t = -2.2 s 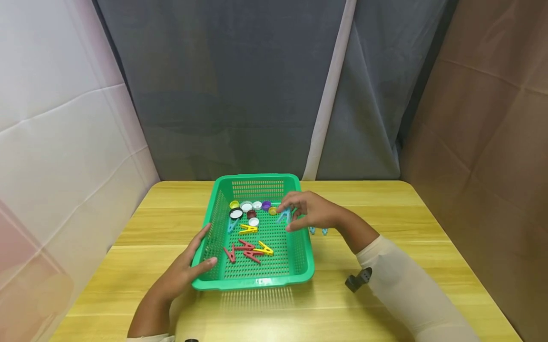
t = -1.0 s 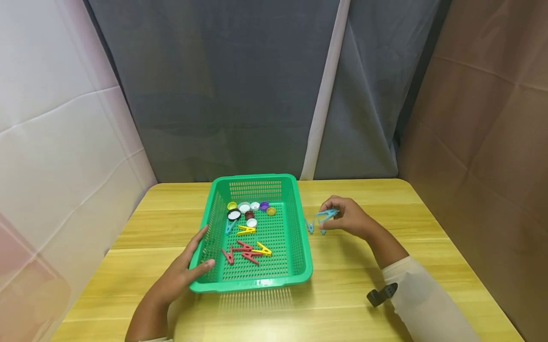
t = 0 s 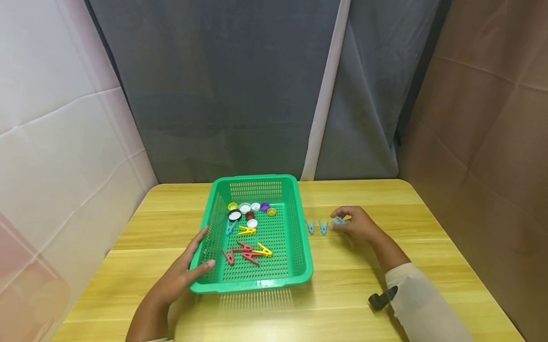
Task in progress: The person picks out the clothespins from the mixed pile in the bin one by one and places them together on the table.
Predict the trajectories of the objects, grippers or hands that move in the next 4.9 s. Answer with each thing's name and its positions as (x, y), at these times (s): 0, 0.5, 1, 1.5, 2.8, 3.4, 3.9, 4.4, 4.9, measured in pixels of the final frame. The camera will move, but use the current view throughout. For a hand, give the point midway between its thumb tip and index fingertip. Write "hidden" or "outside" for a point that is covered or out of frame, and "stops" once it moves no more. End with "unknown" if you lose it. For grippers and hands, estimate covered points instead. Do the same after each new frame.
right hand: (318, 222) (320, 225) (322, 226) (323, 226) (324, 225) (324, 226) (326, 223) (323, 209) (304, 201)

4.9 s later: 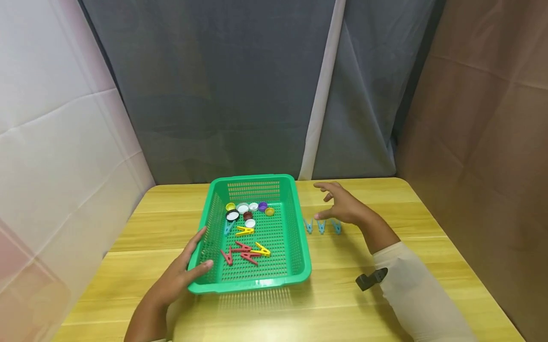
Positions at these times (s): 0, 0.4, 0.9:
right hand: (302, 200) (276, 201) (249, 217)

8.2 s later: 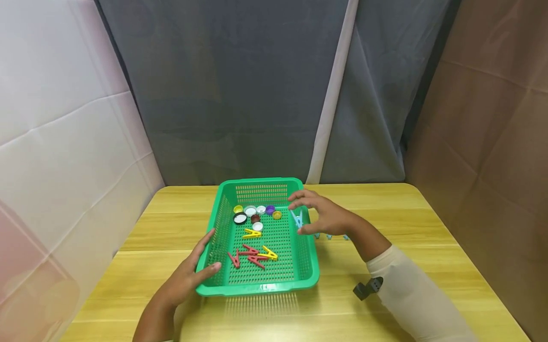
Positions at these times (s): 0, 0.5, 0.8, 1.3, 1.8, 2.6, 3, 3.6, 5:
light blue clothespin: (298, 219) (319, 227) (324, 233) (323, 238) (321, 247) stops
right hand: (282, 221) (303, 226) (307, 231) (307, 237) (304, 244) (304, 250) (304, 248) (305, 245) (283, 214)

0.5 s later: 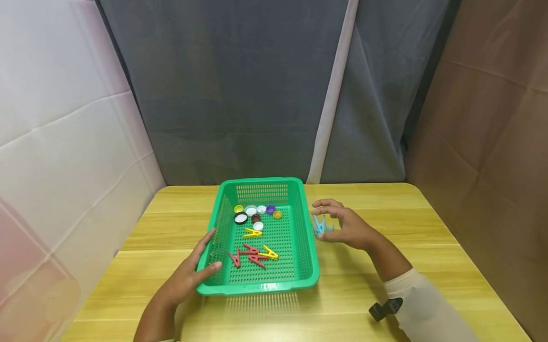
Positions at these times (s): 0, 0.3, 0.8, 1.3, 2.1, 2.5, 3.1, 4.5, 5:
light blue clothespin: (319, 226) (324, 232) (323, 238) (322, 246) stops
right hand: (303, 225) (308, 230) (307, 236) (305, 244) (305, 250) (305, 248) (306, 244) (284, 214) (257, 219)

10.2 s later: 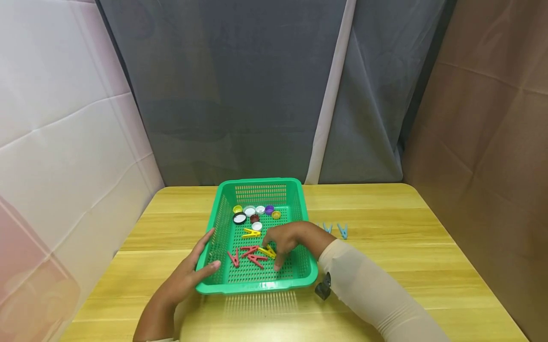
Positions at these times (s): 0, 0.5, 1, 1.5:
yellow clothespin: (268, 252) (268, 250) (265, 245) (264, 232)
right hand: (256, 256) (256, 254) (252, 247) (251, 233)

